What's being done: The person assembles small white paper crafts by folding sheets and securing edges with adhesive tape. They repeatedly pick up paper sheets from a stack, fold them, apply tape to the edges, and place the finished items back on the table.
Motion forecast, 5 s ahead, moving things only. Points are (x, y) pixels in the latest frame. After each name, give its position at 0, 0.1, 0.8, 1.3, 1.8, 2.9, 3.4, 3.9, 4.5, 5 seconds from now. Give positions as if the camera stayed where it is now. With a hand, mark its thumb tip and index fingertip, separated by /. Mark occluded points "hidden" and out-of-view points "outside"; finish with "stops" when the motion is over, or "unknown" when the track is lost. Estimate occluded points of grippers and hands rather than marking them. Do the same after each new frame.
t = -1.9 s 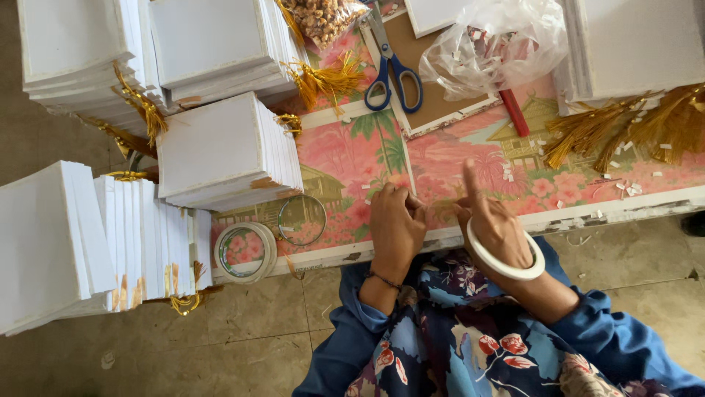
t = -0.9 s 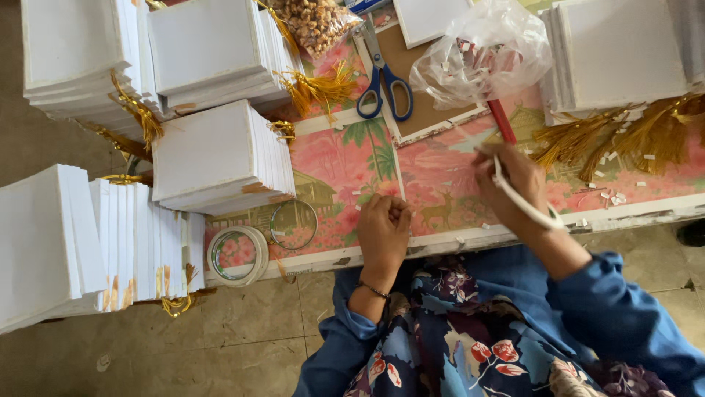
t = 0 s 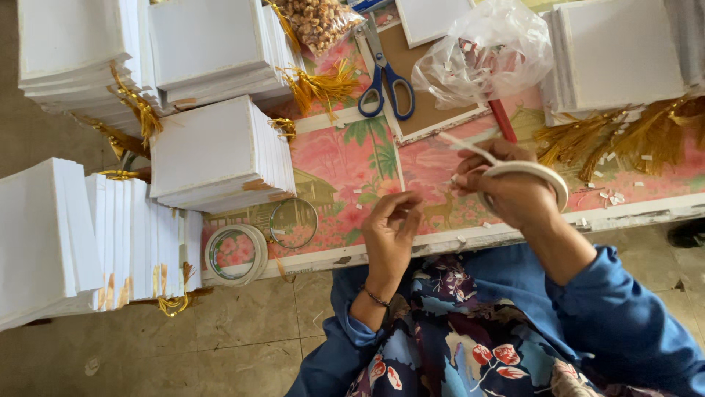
thin white tape roll: (523, 189) (520, 207) (547, 218) (560, 223) (540, 234) (554, 219) (564, 214) (561, 233) (535, 248) (536, 249)
left hand: (421, 208)/(421, 196) (443, 209)/(439, 195) (438, 206)/(439, 204) (427, 208)/(433, 203) (430, 220)/(431, 216) (450, 231)/(449, 226) (441, 229)/(446, 223) (440, 203)/(432, 198) (451, 207)/(439, 199) (448, 214)/(437, 202)
right hand: (456, 180)/(459, 155) (453, 194)/(459, 169) (475, 203)/(475, 214) (486, 204)/(485, 218) (471, 221)/(474, 231) (487, 196)/(485, 203) (502, 185)/(499, 195) (476, 209)/(494, 183) (463, 210)/(475, 190) (459, 219)/(469, 195)

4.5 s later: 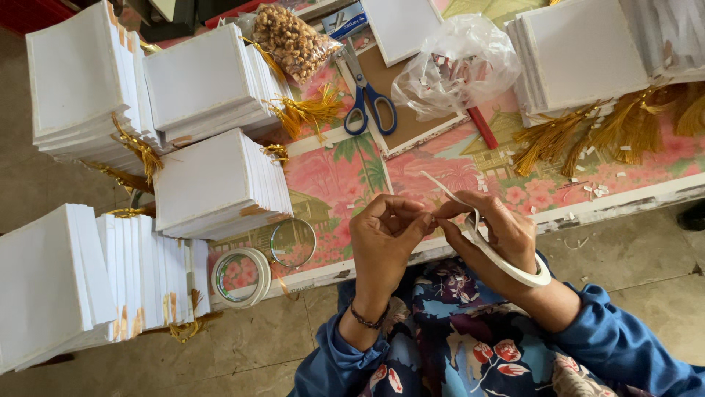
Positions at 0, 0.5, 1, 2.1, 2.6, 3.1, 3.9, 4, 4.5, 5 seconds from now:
thin white tape roll: (507, 249) (509, 250) (508, 230) (497, 198) (519, 134) (524, 142) (519, 146) stops
small piece of white tape: (433, 218) (433, 220) (421, 231) (397, 214) (384, 217) (391, 210) (417, 231) (418, 237) (416, 244) (467, 205)
left hand: (431, 216)/(420, 209) (431, 223)/(419, 212) (417, 234)/(407, 225) (394, 217)/(386, 215) (378, 220)/(377, 219) (386, 213)/(380, 214) (409, 232)/(401, 218) (411, 236)/(405, 221) (413, 243)/(406, 229) (174, 70)/(137, 54)
right hand: (443, 218)/(450, 198) (441, 227)/(446, 203) (448, 213)/(452, 191) (462, 194)/(445, 156) (491, 191)/(524, 168) (528, 152)/(511, 155) (411, 233)/(412, 226) (410, 240)/(411, 232) (414, 240)/(415, 241) (473, 205)/(469, 206)

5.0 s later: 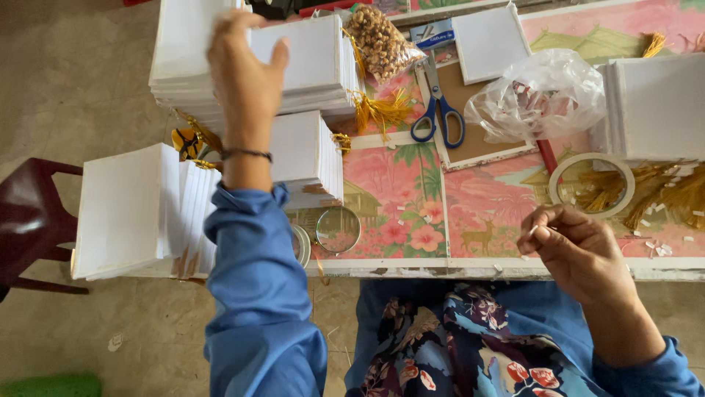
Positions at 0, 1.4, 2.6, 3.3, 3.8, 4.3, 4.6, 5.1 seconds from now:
white booklet with gold tassel: (193, 33) (156, 34) (505, 243) (503, 245) (503, 247) (501, 246) (504, 244) (531, 238)
small piece of white tape: (533, 230) (594, 223) hidden hidden hidden hidden hidden hidden
left hand: (285, 47)/(261, 27) (144, 39)/(134, 92) (468, 255)/(474, 241) (469, 256)/(474, 241) (471, 256)/(476, 242) (468, 257)/(475, 245) (469, 256)/(473, 242) (422, 239)/(425, 230)
right hand: (540, 232)/(535, 232) (600, 228)/(604, 221) (579, 227)/(583, 237) (572, 229)/(579, 237) (573, 235)/(577, 238) (567, 231)/(566, 233) (578, 231)/(565, 226) (582, 236)/(580, 230)

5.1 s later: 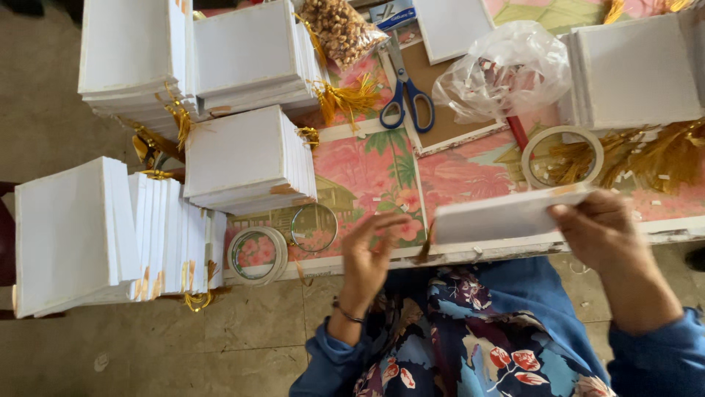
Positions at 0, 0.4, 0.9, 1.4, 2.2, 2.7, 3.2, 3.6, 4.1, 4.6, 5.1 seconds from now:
white booklet with gold tassel: (509, 217) (584, 197) (551, 208) (536, 212) (453, 216) stops
small piece of white tape: hidden hidden hidden hidden (354, 201) (386, 201) (402, 208) (432, 222) (437, 215) (436, 219) (431, 219)
left hand: (400, 230)/(403, 221) (391, 214)/(394, 205) (402, 211)/(400, 211) (399, 212)/(400, 209) (354, 202)/(353, 202) (386, 204)/(380, 201) (401, 211)/(393, 207) (429, 226)/(430, 225) (439, 225)/(431, 217) (432, 217)/(428, 216) (430, 222)/(427, 221)
right hand: (558, 210)/(555, 205) (644, 193)/(644, 168) (606, 199)/(604, 181) (592, 202)/(583, 181) (493, 196)/(488, 190) (485, 205)/(499, 180) (480, 208)/(479, 199) (435, 224)/(433, 228) (440, 213)/(443, 212) (437, 220)/(443, 213) (436, 217)/(433, 221)

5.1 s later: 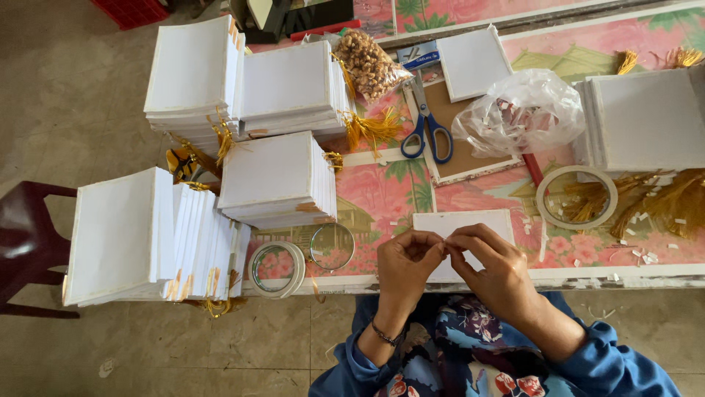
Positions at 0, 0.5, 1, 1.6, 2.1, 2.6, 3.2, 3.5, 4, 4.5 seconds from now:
small piece of white tape: (445, 244) (447, 241) (448, 244) (446, 249) (447, 253) (446, 254) (431, 246) (465, 260) (468, 259) (461, 266)
left hand: (443, 247)/(441, 245) (447, 246)/(444, 243) (444, 248)/(447, 248) (440, 252)/(445, 250) (440, 254)/(445, 252) (441, 256)/(444, 254) (430, 251)/(426, 249) (464, 261)/(461, 261) (467, 262)/(460, 254) (460, 269)/(456, 265)
right hand: (449, 242)/(447, 245) (453, 240)/(450, 244) (454, 247)/(451, 244) (451, 252)/(448, 247) (449, 253)/(449, 250) (452, 252)/(450, 251) (580, 212)/(574, 212) (475, 262)/(471, 266) (474, 261)/(475, 261) (462, 262)/(465, 258)

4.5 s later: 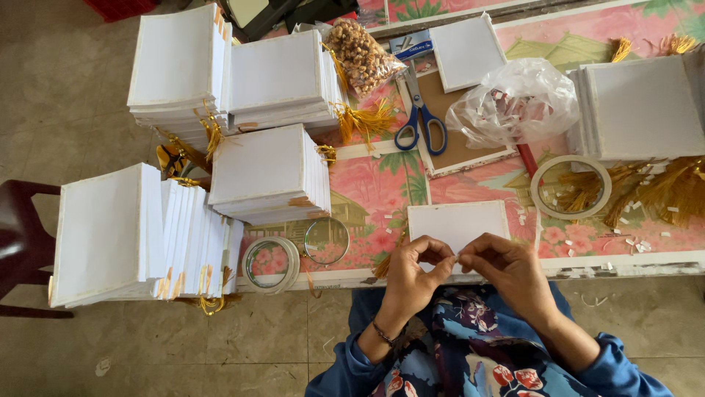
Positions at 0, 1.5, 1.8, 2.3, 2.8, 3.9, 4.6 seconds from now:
small piece of white tape: (456, 258) (401, 218) (403, 218) hidden hidden hidden hidden
left hand: (455, 261)/(451, 258) (396, 222)/(393, 221) (398, 219)/(397, 220) (406, 214)/(402, 212) stops
right hand: (457, 254)/(460, 251) (506, 246)/(523, 247) (505, 246)/(521, 248) (504, 246)/(524, 249) (503, 245)/(516, 244) (504, 244)/(523, 247) (501, 247)/(517, 247)

